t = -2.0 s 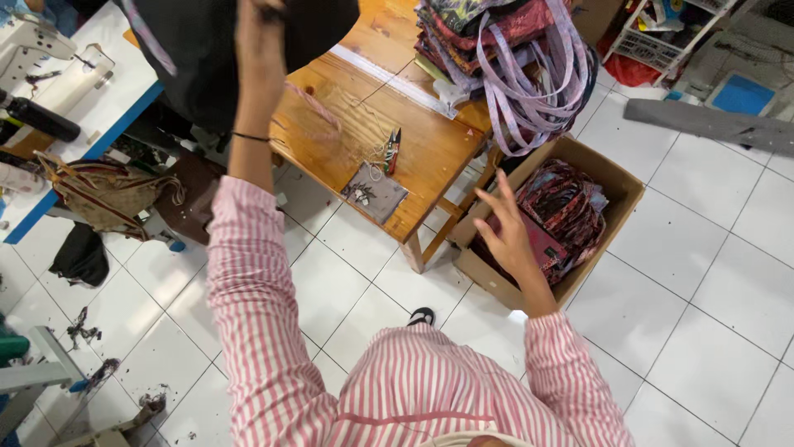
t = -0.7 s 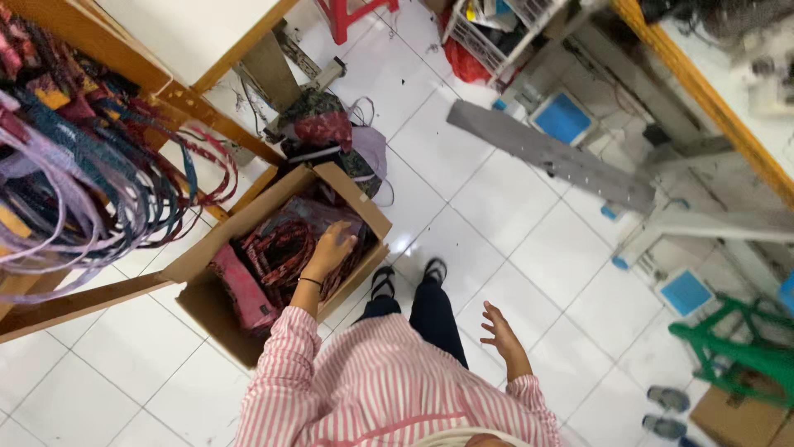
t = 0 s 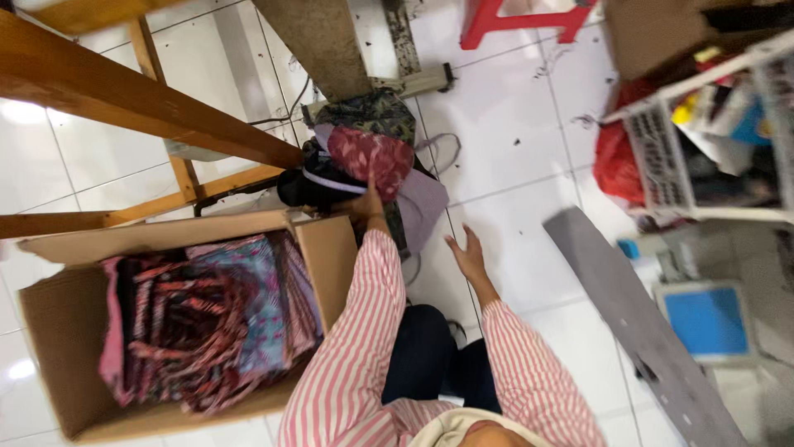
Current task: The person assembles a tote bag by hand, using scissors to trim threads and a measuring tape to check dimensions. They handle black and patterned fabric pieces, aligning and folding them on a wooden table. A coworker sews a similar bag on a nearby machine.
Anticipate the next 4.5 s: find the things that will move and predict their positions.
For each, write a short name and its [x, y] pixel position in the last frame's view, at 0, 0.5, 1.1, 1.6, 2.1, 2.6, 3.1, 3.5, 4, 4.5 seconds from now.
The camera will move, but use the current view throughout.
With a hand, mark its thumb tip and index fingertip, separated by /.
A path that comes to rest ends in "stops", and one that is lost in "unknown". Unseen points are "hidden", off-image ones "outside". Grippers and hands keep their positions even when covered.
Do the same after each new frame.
bundle of red, lilac and green patchwork bags: [368, 168] [372, 197] [507, 293] outside outside outside outside hidden hidden hidden
left hand: [373, 152]/[309, 199] [371, 191]/[371, 201] [456, 360]/[459, 341] outside outside outside outside outside unknown
right hand: [436, 221]/[463, 205] [367, 215]/[372, 200] [510, 341]/[514, 309] outside outside unknown

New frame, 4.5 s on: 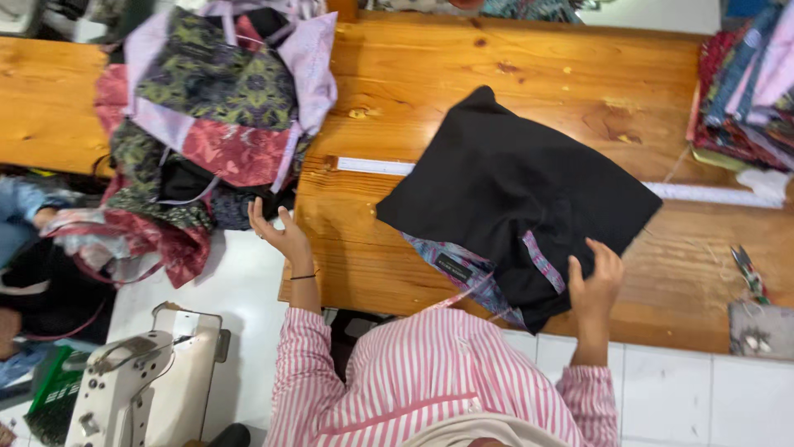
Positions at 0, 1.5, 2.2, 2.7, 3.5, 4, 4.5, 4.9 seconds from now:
black tote bag with purple patterned trim: [515, 205] [487, 274] [465, 292] [422, 335] outside outside outside outside
left hand: [280, 204]/[255, 194] [399, 218]/[399, 218] [351, 184]/[345, 191] [308, 259]/[305, 263] outside outside outside outside
right hand: [572, 258]/[589, 242] [600, 200]/[600, 200] [684, 290]/[693, 291] outside outside outside outside outside

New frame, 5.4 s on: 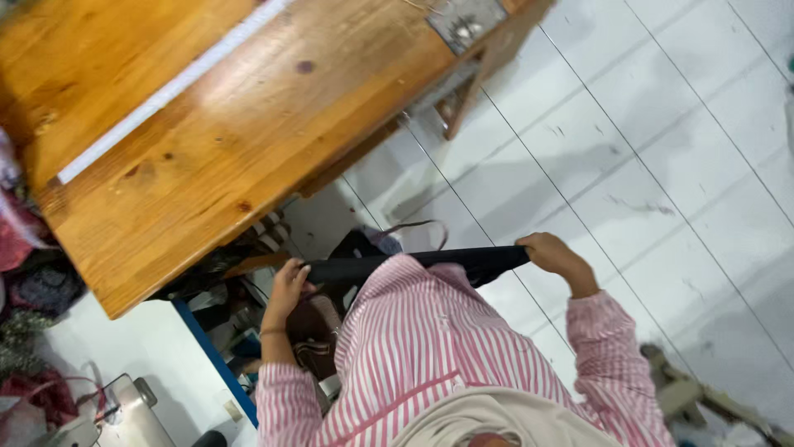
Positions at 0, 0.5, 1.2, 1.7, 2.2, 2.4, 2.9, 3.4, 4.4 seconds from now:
black tote bag with purple patterned trim: [416, 262] [208, 122] [258, 158] [254, 157] [230, 166] [236, 166] [238, 169] [229, 177] [136, 237]
thread snips with green and red handle: outside outside outside outside outside outside outside [384, 8] [81, 166]
left hand: [307, 265]/[307, 261] [172, 139]/[111, 124] [122, 138]/[97, 123] [185, 97]/[183, 99] [269, 108]/[278, 112] [261, 110]/[266, 113] [264, 93]/[259, 84] [217, 125]/[221, 128] [110, 199]/[100, 192]
right hand: [524, 247]/[514, 247] [238, 110]/[221, 63] outside [278, 42]/[277, 24] [270, 99]/[269, 93] [269, 89]/[268, 83] [313, 31]/[313, 33] outside [131, 178]/[131, 179]

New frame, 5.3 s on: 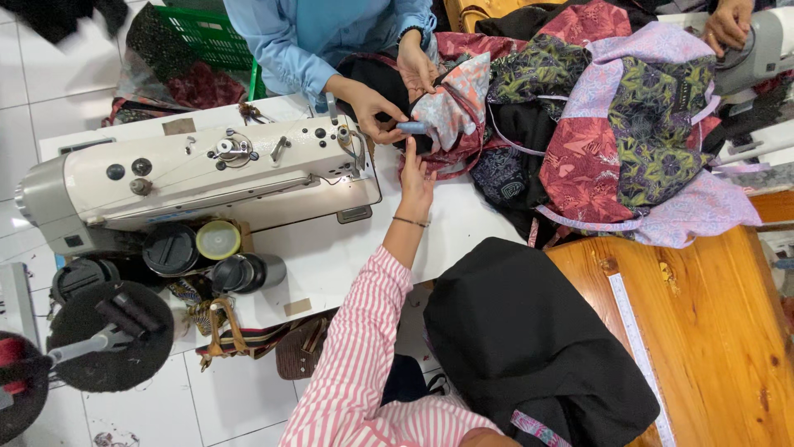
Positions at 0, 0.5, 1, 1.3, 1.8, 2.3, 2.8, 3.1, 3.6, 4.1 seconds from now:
black tote bag with coral and pale blue patchwork: [440, 109] [435, 105] [445, 106] [436, 114] [423, 124] [424, 132] [421, 135] [422, 135] [417, 126] [425, 115]
small blue lighter: [413, 127] [492, 191] [472, 195] [460, 197] [441, 201] [443, 188] [441, 185] [441, 184] [426, 160] [411, 134]
left hand: [411, 132]/[412, 133] [419, 82]/[416, 74] [447, 124]/[437, 125] [435, 148]/[435, 152] [421, 177]/[423, 182] [426, 193]/[430, 188] [420, 186]/[426, 190] [418, 187]/[425, 189] [404, 158]/[414, 160] [411, 216]/[402, 200]

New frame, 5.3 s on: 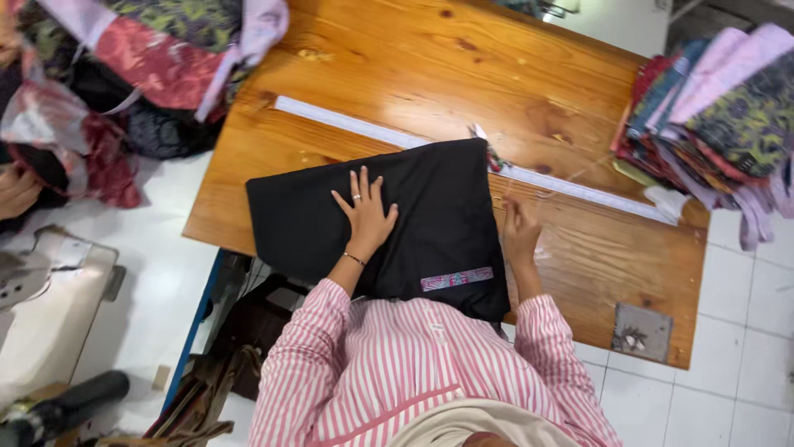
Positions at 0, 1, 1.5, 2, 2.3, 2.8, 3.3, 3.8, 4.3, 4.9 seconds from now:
black tote bag with purple patterned trim: [391, 223] [387, 230] [307, 245] [249, 241] [242, 242] [243, 243] [259, 231] [260, 231] [258, 226] [256, 223]
thread snips with green and red handle: [489, 151] [466, 143] [362, 196] [280, 184] [293, 174] [306, 175] [318, 145] [309, 160] stops
left hand: [402, 197]/[381, 165] [399, 188]/[396, 183] [316, 214]/[314, 209] [236, 226]/[235, 217] [246, 218]/[245, 209] [260, 215]/[258, 203] [253, 213]/[245, 202] [260, 217]/[255, 212] stops
right hand: [504, 198]/[500, 190] [465, 146]/[471, 140] [345, 210]/[340, 197] [269, 204]/[265, 200] [280, 195]/[277, 190] [293, 195]/[290, 188] [302, 160]/[303, 155] [294, 161]/[293, 154] stops

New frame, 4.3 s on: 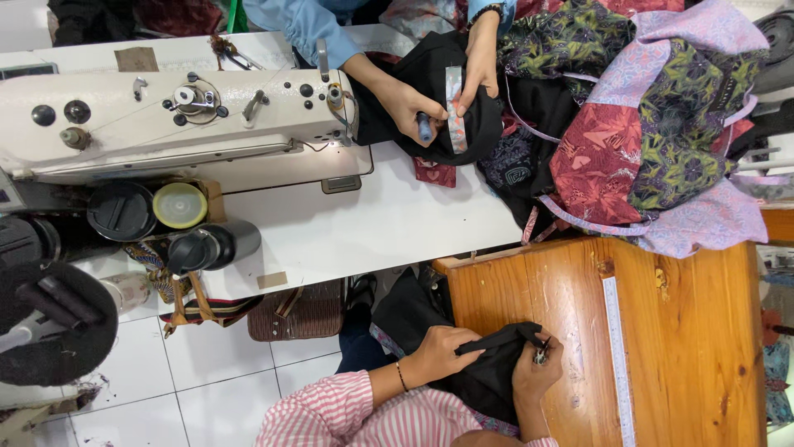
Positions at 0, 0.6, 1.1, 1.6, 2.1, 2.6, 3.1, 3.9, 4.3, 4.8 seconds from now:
black tote bag with purple patterned trim: [471, 360] [472, 355] [469, 357] [467, 350] [470, 354] [468, 352] [465, 342] stops
thread snips with green and red handle: [542, 350] [541, 349] [538, 346] [538, 338] [535, 334] [532, 329] [531, 314] [527, 316] [530, 323] [528, 325]
left hand: [481, 352]/[479, 342] [477, 349]/[479, 339] [474, 347]/[476, 338] [473, 340]/[474, 331] [470, 336]/[471, 327] [470, 331]/[470, 321] [469, 319]/[470, 309] [466, 323]/[466, 312] stops
right hand: [533, 339]/[539, 334] [529, 337]/[536, 333] [527, 334]/[536, 330] [526, 327]/[534, 324] [523, 325]/[531, 322] [522, 322]/[529, 317] [519, 305]/[525, 302] [513, 309]/[522, 305] [517, 315]/[525, 311] [516, 318]/[525, 313]

